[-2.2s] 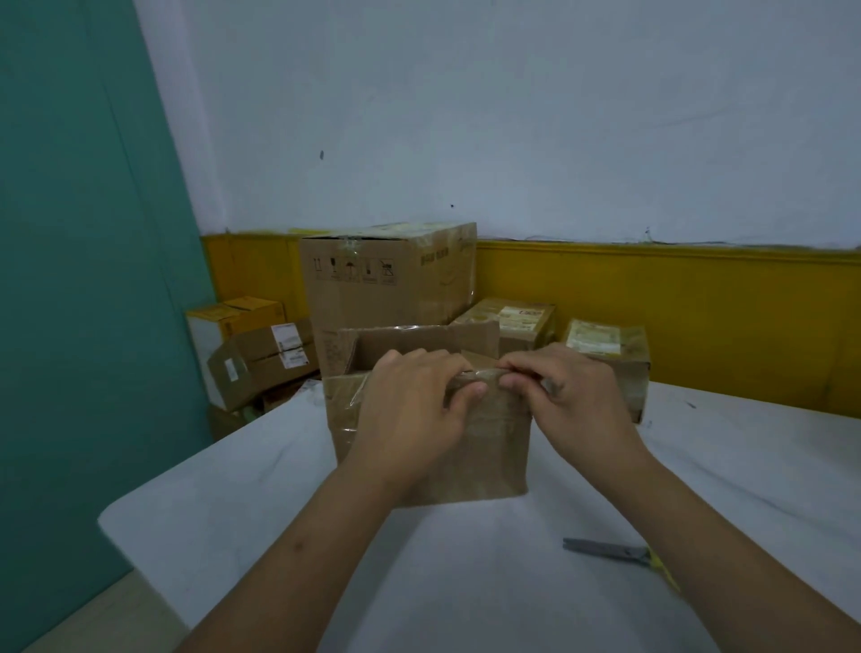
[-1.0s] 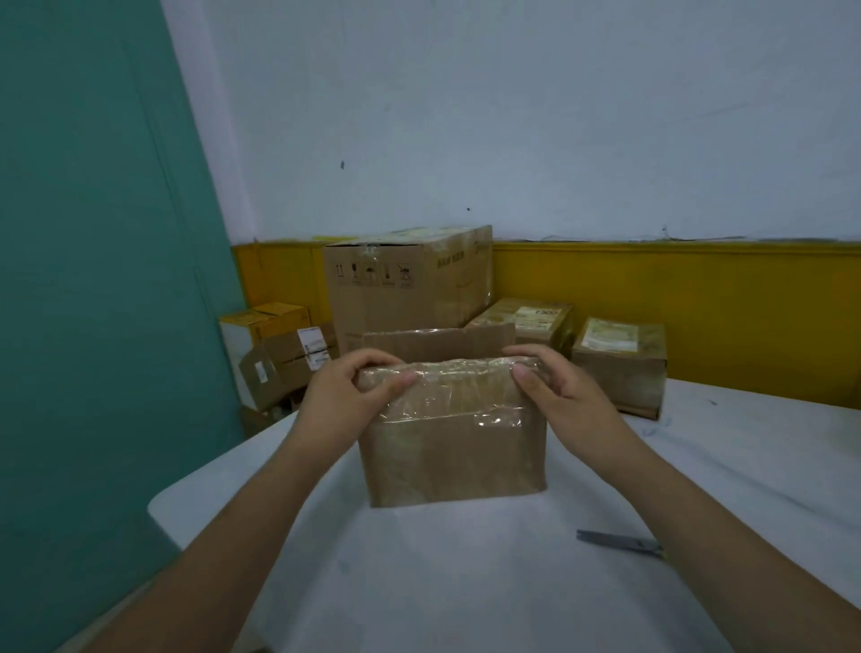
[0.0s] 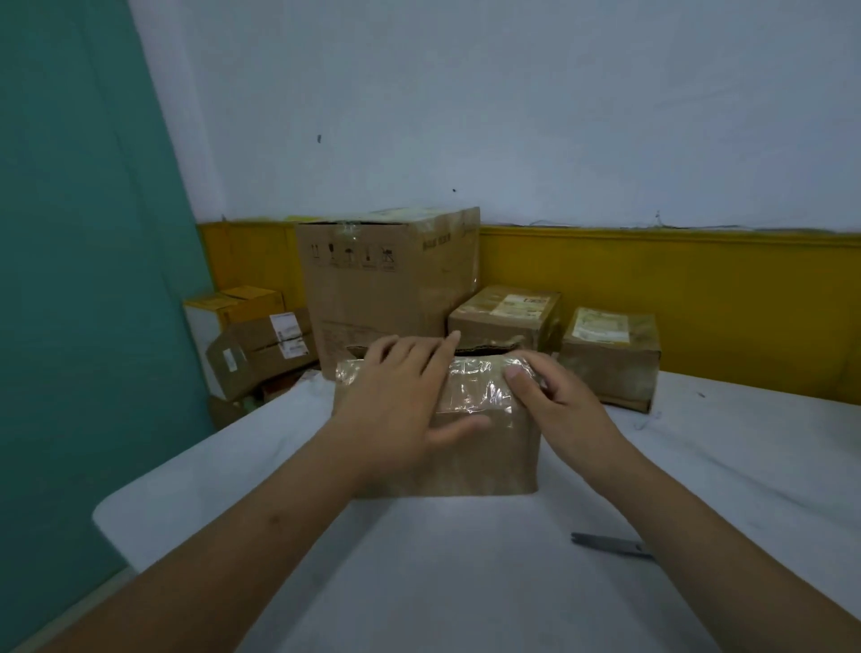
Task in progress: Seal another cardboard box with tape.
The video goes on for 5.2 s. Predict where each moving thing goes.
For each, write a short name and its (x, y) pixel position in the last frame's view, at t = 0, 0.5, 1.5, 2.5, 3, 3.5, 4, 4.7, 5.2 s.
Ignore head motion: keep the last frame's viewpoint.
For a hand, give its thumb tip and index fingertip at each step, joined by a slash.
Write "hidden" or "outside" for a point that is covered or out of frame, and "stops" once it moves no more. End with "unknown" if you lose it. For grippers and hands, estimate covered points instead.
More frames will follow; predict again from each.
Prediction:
yellow tape roll: hidden hidden hidden outside outside outside (401, 277) (422, 341) (435, 343)
left hand: (481, 408)/(455, 333) (499, 402)/(462, 347) (484, 393)/(485, 350) (460, 371)/(464, 345) outside (303, 628)/(256, 634) (377, 265)/(385, 230) (417, 321)/(427, 309) (421, 324)/(440, 307)
right hand: (508, 365)/(491, 369) (509, 361)/(490, 375) (492, 386)/(484, 387) (504, 364)/(491, 343) (261, 625)/(230, 611) outside (472, 264)/(482, 271) (540, 369)/(532, 371) (534, 406)/(526, 400)

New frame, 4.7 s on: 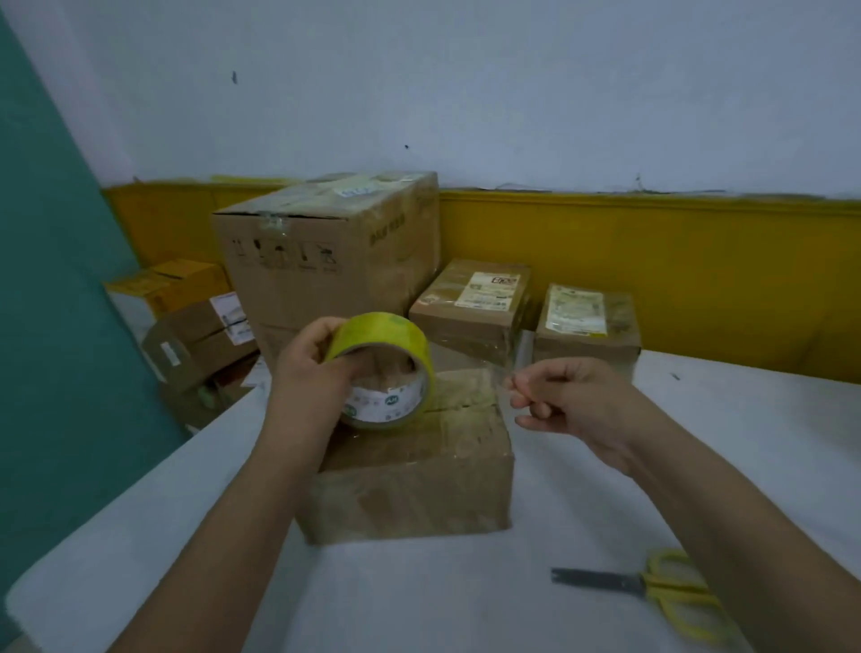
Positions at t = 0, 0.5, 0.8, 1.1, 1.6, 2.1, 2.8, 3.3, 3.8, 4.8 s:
small taped cardboard box: (408, 460) (408, 460) (408, 460) (408, 460) (413, 457) (410, 457) (483, 438) (503, 429) stops
yellow tape roll: (378, 370) (393, 373) (391, 370) (395, 371) (212, 422) (265, 477) (412, 534) (465, 526) (489, 557) (471, 585)
yellow-handled scissors: (643, 586) (643, 586) (643, 586) (643, 586) (643, 586) (643, 586) (643, 586) (644, 593) (608, 398) (601, 540)
left hand: (370, 347)/(379, 338) (375, 350)/(395, 337) (373, 346)/(393, 347) (383, 352)/(398, 343) (253, 387)/(328, 324) (292, 441)/(308, 352) (417, 463)/(435, 459) (467, 460)/(438, 472) (487, 495)/(477, 491) (491, 506)/(494, 531)
right hand: (515, 388)/(506, 393) (509, 425)/(501, 418) (500, 434)/(528, 374) (462, 332)/(455, 337) (452, 356)/(456, 356) (354, 386)/(381, 357) (403, 446)/(376, 391) (703, 608)/(674, 577) (596, 435)/(605, 443) (585, 551)/(623, 577)

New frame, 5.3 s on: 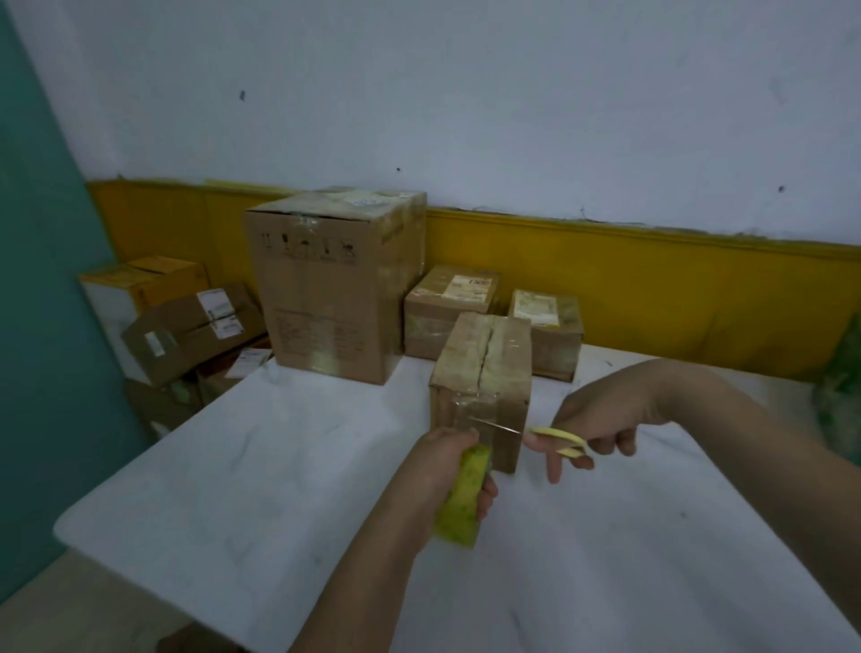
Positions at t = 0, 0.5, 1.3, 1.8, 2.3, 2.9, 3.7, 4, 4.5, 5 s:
yellow tape roll: (464, 495) (461, 496) (351, 602) (320, 647) outside outside outside outside hidden hidden
yellow-handled scissors: (529, 434) (521, 436) (486, 520) (458, 525) stops
left hand: (476, 432)/(484, 450) (478, 436)/(480, 446) (364, 521)/(376, 516) (339, 567)/(350, 541) (295, 631)/(279, 566) (312, 618)/(264, 557) (359, 522)/(347, 462) (392, 387)/(402, 355) (457, 383)/(465, 356) (452, 367)/(455, 367)
right hand: (516, 432)/(550, 479) (524, 450)/(525, 464) (490, 550)/(508, 528) (450, 514)/(484, 513) (298, 601)/(309, 605) (323, 574)/(340, 581) (367, 515)/(363, 498) (467, 360)/(459, 356) (466, 393)/(464, 366) (497, 358)/(516, 326)

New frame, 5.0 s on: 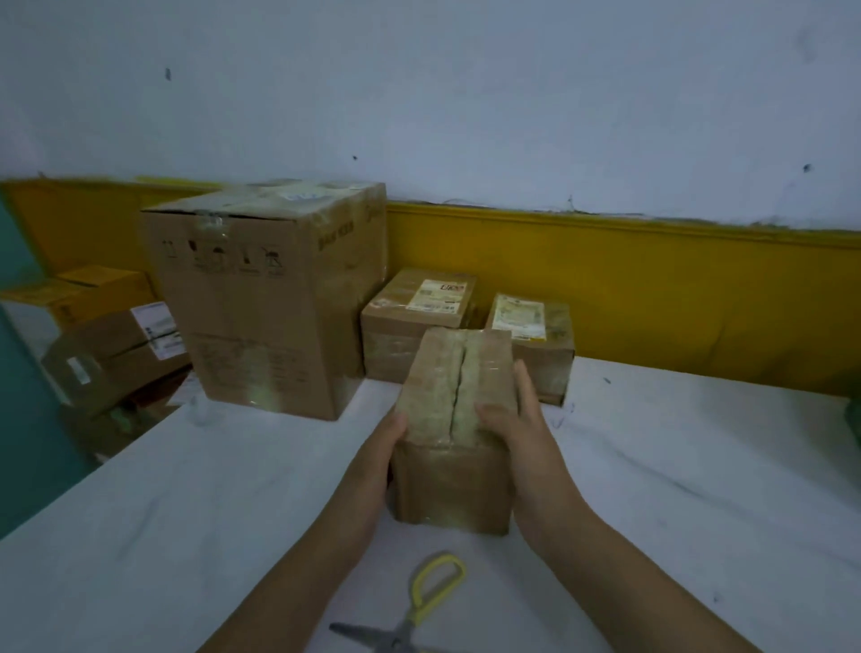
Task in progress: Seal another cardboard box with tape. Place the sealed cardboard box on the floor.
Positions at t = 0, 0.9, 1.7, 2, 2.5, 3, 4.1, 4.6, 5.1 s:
small taped cardboard box: (457, 425) (437, 428) (628, 510) (664, 603) stops
yellow tape roll: hidden hidden hidden hidden outside outside outside outside (778, 513)
left hand: (411, 408)/(419, 401) (381, 408)/(358, 355) (563, 476)/(453, 368) (566, 580)/(489, 455) outside outside (665, 365)/(717, 357) (712, 388)/(800, 375) (621, 402)/(740, 384)
right hand: (468, 397)/(493, 350) (479, 365)/(478, 342) (627, 395)/(609, 393) (656, 430)/(632, 400) outside outside (835, 472)/(843, 519) outside outside

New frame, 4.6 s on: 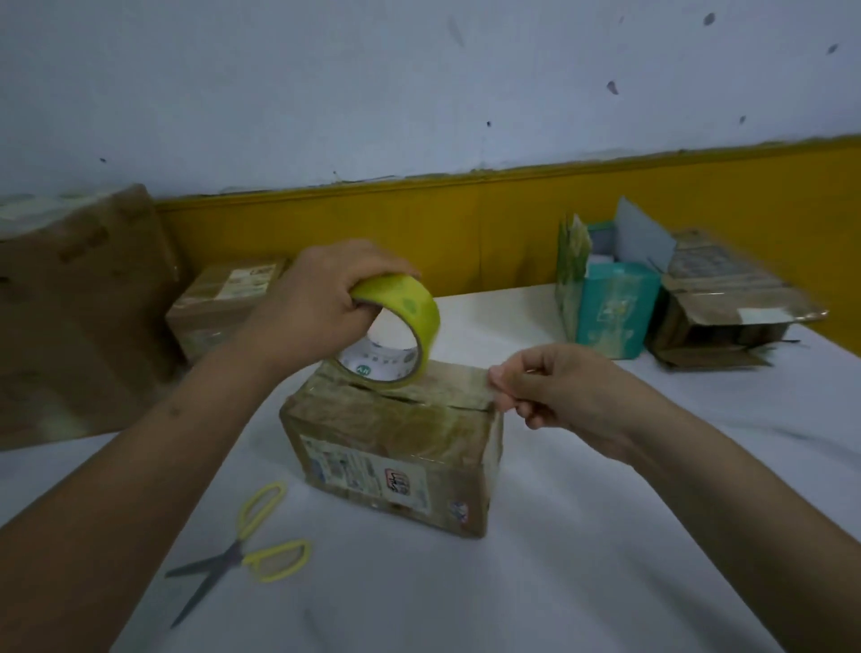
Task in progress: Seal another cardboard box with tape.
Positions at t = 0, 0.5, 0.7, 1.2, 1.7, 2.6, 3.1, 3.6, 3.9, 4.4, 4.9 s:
small taped cardboard box: (394, 442) (394, 442) (394, 442) (394, 442) (493, 419) (500, 399) (483, 368) (467, 362) (471, 344) (423, 324) (404, 335)
yellow tape roll: (385, 330) (356, 350) (348, 344) (363, 347) (279, 357) (332, 467) (360, 475) (403, 453) (403, 453) (425, 209) (494, 309)
left hand: (377, 295)/(415, 272) (344, 322)/(400, 287) (345, 327)/(346, 300) (361, 340)/(365, 323) (306, 334)/(337, 308) (396, 440)/(383, 377) (398, 408)/(407, 421) (399, 357)/(397, 362) (460, 352)/(444, 320) (398, 243)/(399, 254) (371, 250)/(361, 256)
right hand: (489, 372)/(492, 393) (506, 412)/(501, 431) (508, 412)/(499, 430) (534, 360)/(548, 353) (502, 319)/(508, 317) (398, 333)/(459, 300) (422, 381)/(427, 316) (447, 373)/(523, 279) (459, 342)/(517, 288) (504, 154)/(461, 231) (495, 267)/(503, 314)

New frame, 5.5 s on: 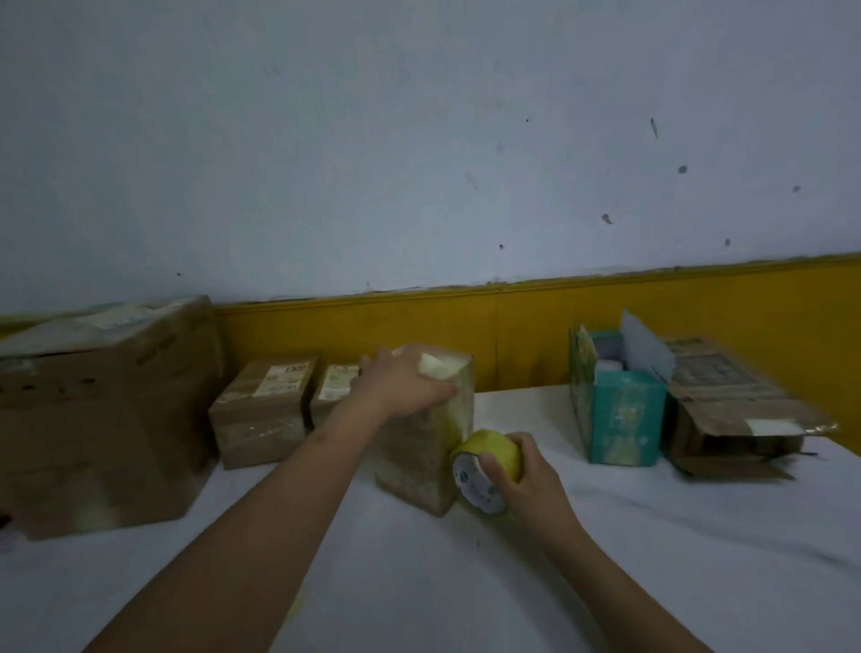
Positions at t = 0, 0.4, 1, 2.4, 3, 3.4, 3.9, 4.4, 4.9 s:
small taped cardboard box: (425, 431) (428, 476) (427, 489) (448, 469) (360, 481) (302, 487) (331, 512) (355, 519) (442, 529)
yellow tape roll: (486, 471) (468, 402) (466, 408) (530, 349) (447, 444) (377, 444) (305, 425) (332, 432) (418, 439)
left hand: (461, 383)/(419, 346) (385, 409)/(368, 444) (410, 411)/(416, 421) (447, 406)/(429, 355) (290, 458)/(301, 415) (287, 385)/(293, 417) (281, 471)/(245, 424) (318, 484)/(284, 430) (422, 478)/(423, 457)
right hand: (476, 450)/(491, 450) (476, 399)/(483, 370) (489, 398)/(472, 362) (551, 343)/(539, 313) (458, 429)/(424, 388) (374, 432)/(344, 382) (294, 640)/(297, 626) outside/(296, 639) outside/(543, 616)

